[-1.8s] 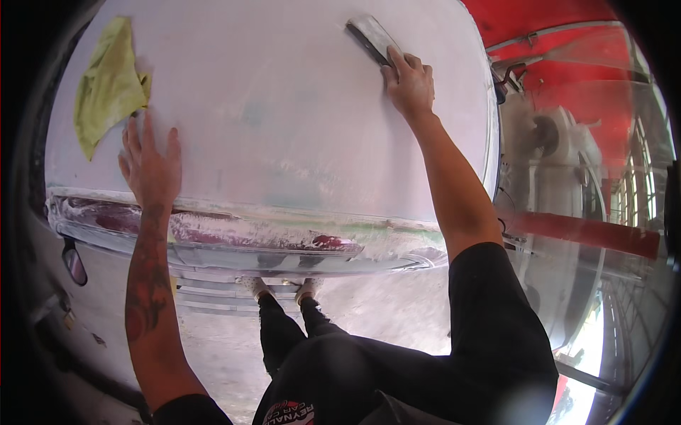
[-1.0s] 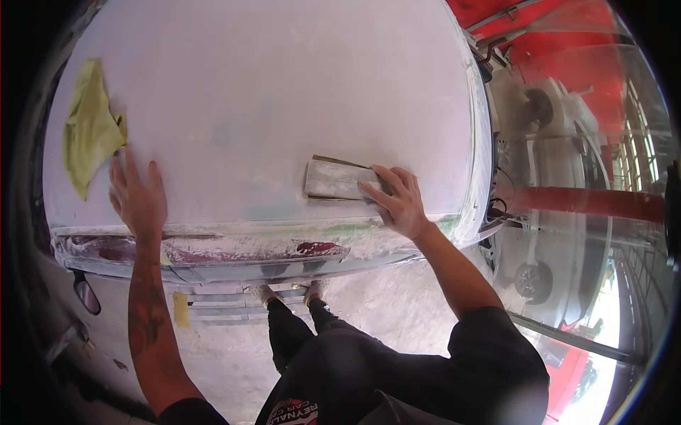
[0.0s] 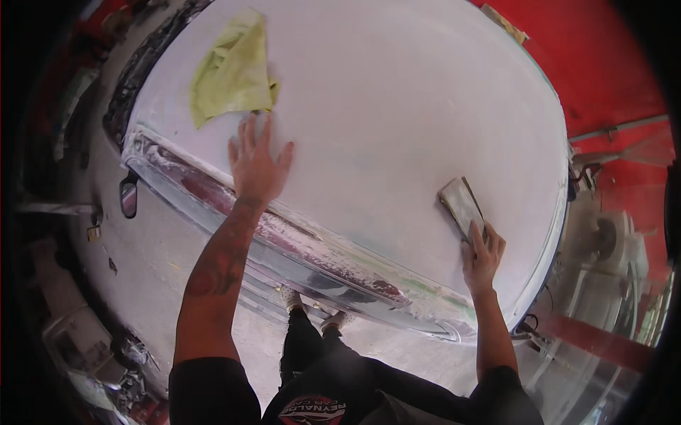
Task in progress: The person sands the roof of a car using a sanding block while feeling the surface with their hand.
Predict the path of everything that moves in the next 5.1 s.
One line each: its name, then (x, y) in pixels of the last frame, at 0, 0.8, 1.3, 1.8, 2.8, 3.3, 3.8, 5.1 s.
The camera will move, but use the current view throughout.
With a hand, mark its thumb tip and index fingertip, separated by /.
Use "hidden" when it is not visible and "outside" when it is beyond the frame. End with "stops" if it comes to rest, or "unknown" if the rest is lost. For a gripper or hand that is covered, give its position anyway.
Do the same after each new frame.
rectangular sanding block: (466, 214) (509, 149) (508, 147) (495, 187) (494, 194) (520, 132) (508, 127) (455, 223)
left hand: (286, 146)/(268, 115) (290, 141)/(263, 112) (290, 139)/(269, 113) (310, 154)/(277, 132) (303, 154)/(275, 131) (316, 153)/(288, 128) (319, 151)/(291, 127) (314, 153)/(282, 133)
right hand: (467, 245)/(472, 224) (511, 172)/(518, 156) (509, 167)/(516, 151) (496, 202)/(499, 182) (486, 209)/(500, 186) (515, 145)/(520, 134) (506, 151)/(510, 133) (466, 241)/(465, 222)

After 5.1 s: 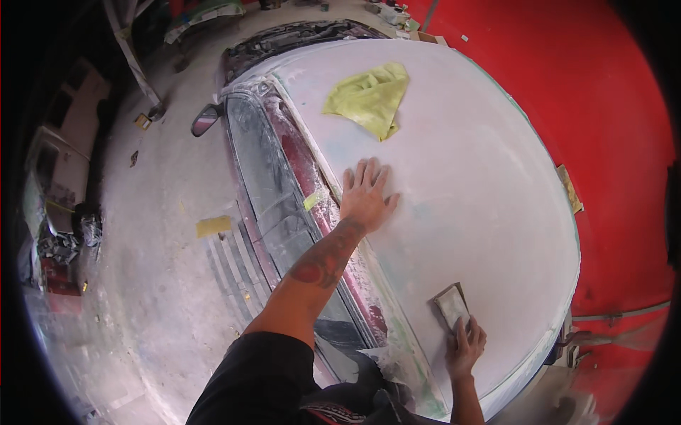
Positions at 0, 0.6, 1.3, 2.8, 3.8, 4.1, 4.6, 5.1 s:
rectangular sanding block: (455, 314) (494, 286) (531, 260) (525, 258) (525, 254) (458, 318) (455, 321) (446, 314)
right hand: (456, 335)/(465, 316) (489, 309)/(498, 292) (520, 277)/(531, 263) (519, 272)/(529, 260) (518, 277)/(526, 262) (459, 340)/(466, 320) (454, 345)/(461, 326) (446, 340)/(450, 322)

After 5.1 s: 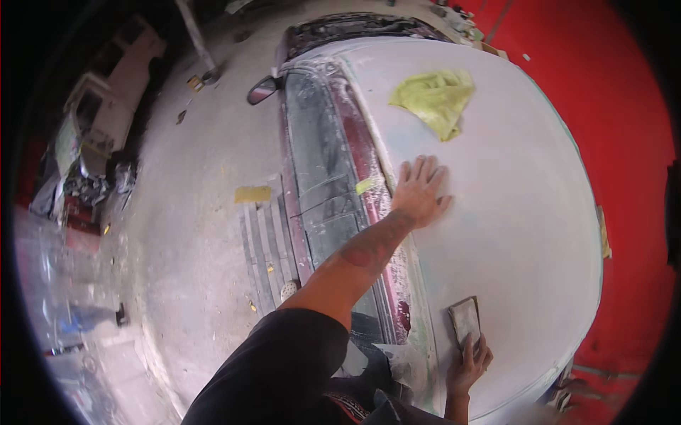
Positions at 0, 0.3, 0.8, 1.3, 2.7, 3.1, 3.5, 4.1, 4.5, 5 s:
rectangular sanding block: (467, 328) (550, 269) (552, 266) (555, 274) (502, 319) (491, 329) (537, 292) (494, 308) (535, 261) (538, 234)
left hand: (447, 198)/(442, 168) (466, 199)/(458, 169) (468, 200)/(458, 168) (468, 200)/(459, 168) (458, 200)/(451, 170) (458, 201)/(451, 172) (462, 200)/(455, 171) (449, 198)/(447, 167) (450, 201)/(451, 172) (462, 202)/(458, 172)
right hand: (460, 354)/(469, 338) (545, 286)/(554, 274) (544, 286)/(556, 276) (543, 296)/(554, 286) (493, 339)/(506, 326) (482, 347)/(496, 335) (527, 311)/(538, 298) (482, 337)/(495, 318) (522, 290)/(533, 273) (534, 258)/(542, 239)

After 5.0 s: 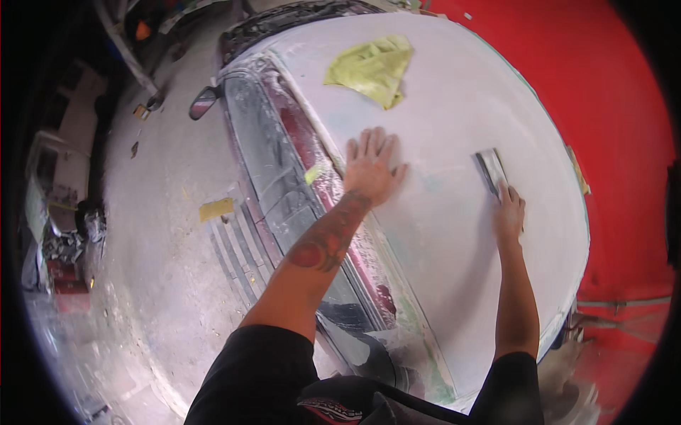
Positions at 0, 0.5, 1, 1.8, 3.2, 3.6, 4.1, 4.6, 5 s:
rectangular sanding block: (496, 177) (495, 177) (508, 214) (467, 304) (502, 245) (530, 228) (532, 232) (513, 255) (513, 255)
right hand: (498, 203)/(501, 182) (494, 208)/(497, 185) (506, 236)/(513, 218) (461, 328)/(473, 310) (497, 263)/(506, 251) (517, 249)/(526, 238) (521, 252)/(529, 242) (512, 276)/(517, 260) (509, 278)/(517, 259)

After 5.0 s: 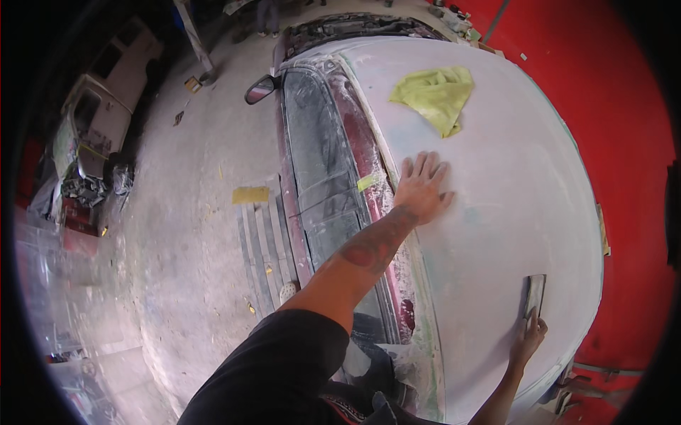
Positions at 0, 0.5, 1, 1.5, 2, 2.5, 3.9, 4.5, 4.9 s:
rectangular sanding block: (533, 304) (533, 304) (516, 327) (546, 304) (558, 286) (571, 277) (508, 332) (491, 335) (488, 317)
right hand: (524, 325)/(536, 308) (523, 323)/(536, 307) (501, 345)/(518, 328) (531, 323)/(544, 312) (544, 308)/(554, 294) (558, 297)/(567, 285) (511, 347)/(520, 330) (498, 354)/(498, 335) (494, 340)/(500, 321)

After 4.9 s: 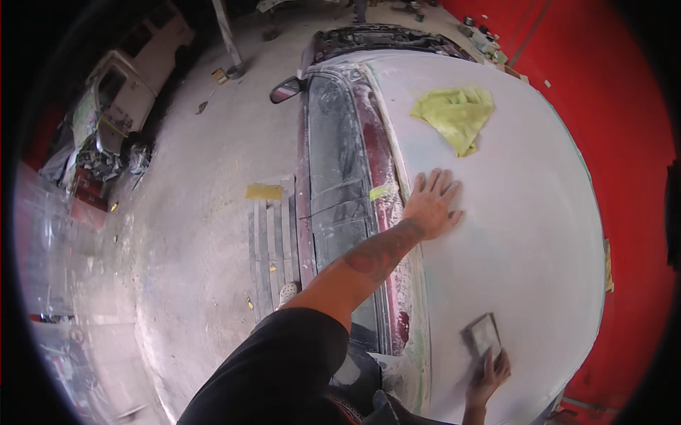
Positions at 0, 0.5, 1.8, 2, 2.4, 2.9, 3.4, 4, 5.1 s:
rectangular sanding block: (486, 342) (512, 312) (491, 336) (491, 336) (490, 337) (491, 340) (518, 320) (490, 347) (463, 373)
right hand: (489, 366)/(497, 347) (508, 334)/(519, 318) (479, 366)/(494, 347) (477, 366)/(493, 347) (474, 368)/(494, 348) (479, 369)/(494, 349) (508, 348)/(520, 329) (478, 370)/(490, 356) (462, 387)/(472, 374)

